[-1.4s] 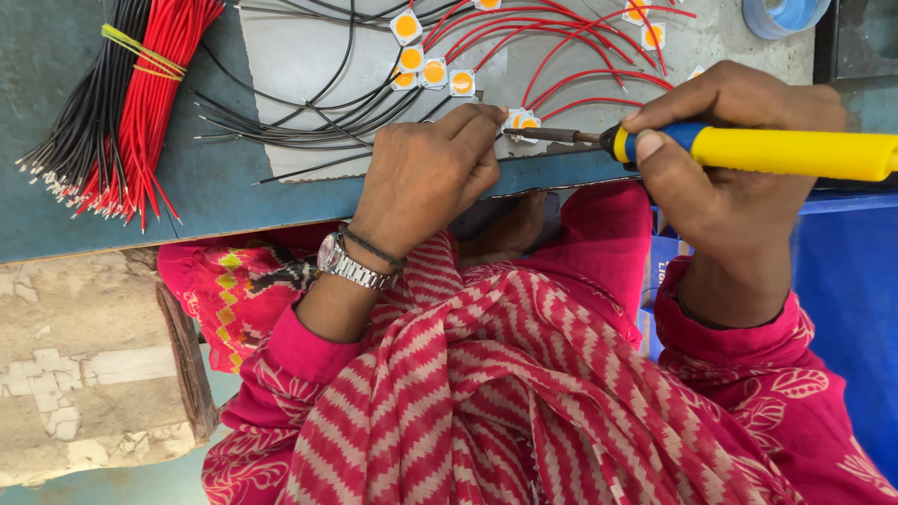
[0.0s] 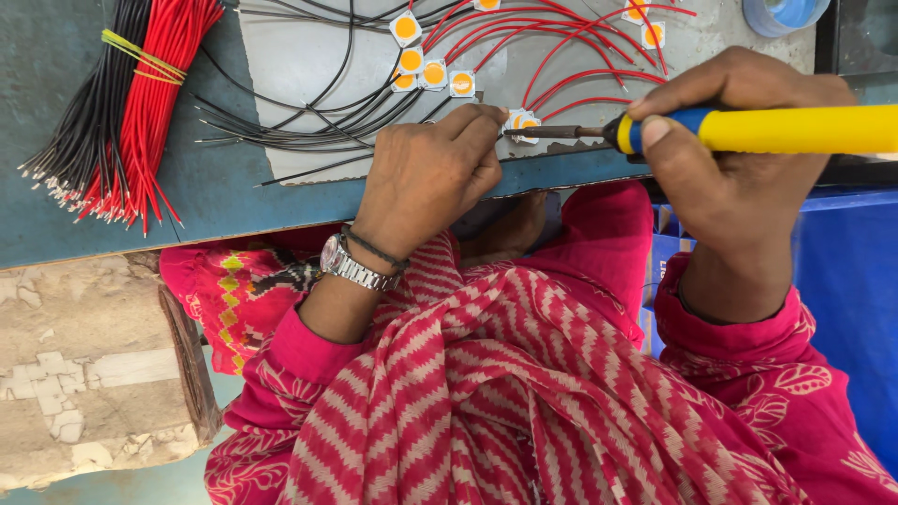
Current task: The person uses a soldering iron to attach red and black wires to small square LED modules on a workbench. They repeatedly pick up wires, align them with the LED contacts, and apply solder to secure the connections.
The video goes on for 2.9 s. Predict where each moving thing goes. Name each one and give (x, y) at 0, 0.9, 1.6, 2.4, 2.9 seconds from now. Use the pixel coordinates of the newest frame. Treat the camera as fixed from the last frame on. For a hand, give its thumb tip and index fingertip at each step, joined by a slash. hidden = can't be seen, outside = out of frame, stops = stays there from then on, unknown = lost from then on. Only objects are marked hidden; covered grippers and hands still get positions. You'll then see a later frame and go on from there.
yellow and blue soldering iron: (704, 130) (707, 130) (753, 108) (556, 76) (502, 95)
square LED module with red wire: (526, 125) (526, 125) (526, 125) (516, 113) (476, 125)
single black wire: (351, 160) (354, 160) (350, 158) (336, 180) hidden
left hand: (488, 147)/(495, 121) (489, 146)/(500, 120) (486, 143)/(482, 134) (413, 71)/(406, 38) (400, 72)/(401, 42)
right hand: (661, 124)/(665, 125) (656, 118)/(662, 118) (718, 124)/(741, 55) (516, 129)/(529, 75) (477, 142)/(472, 102)

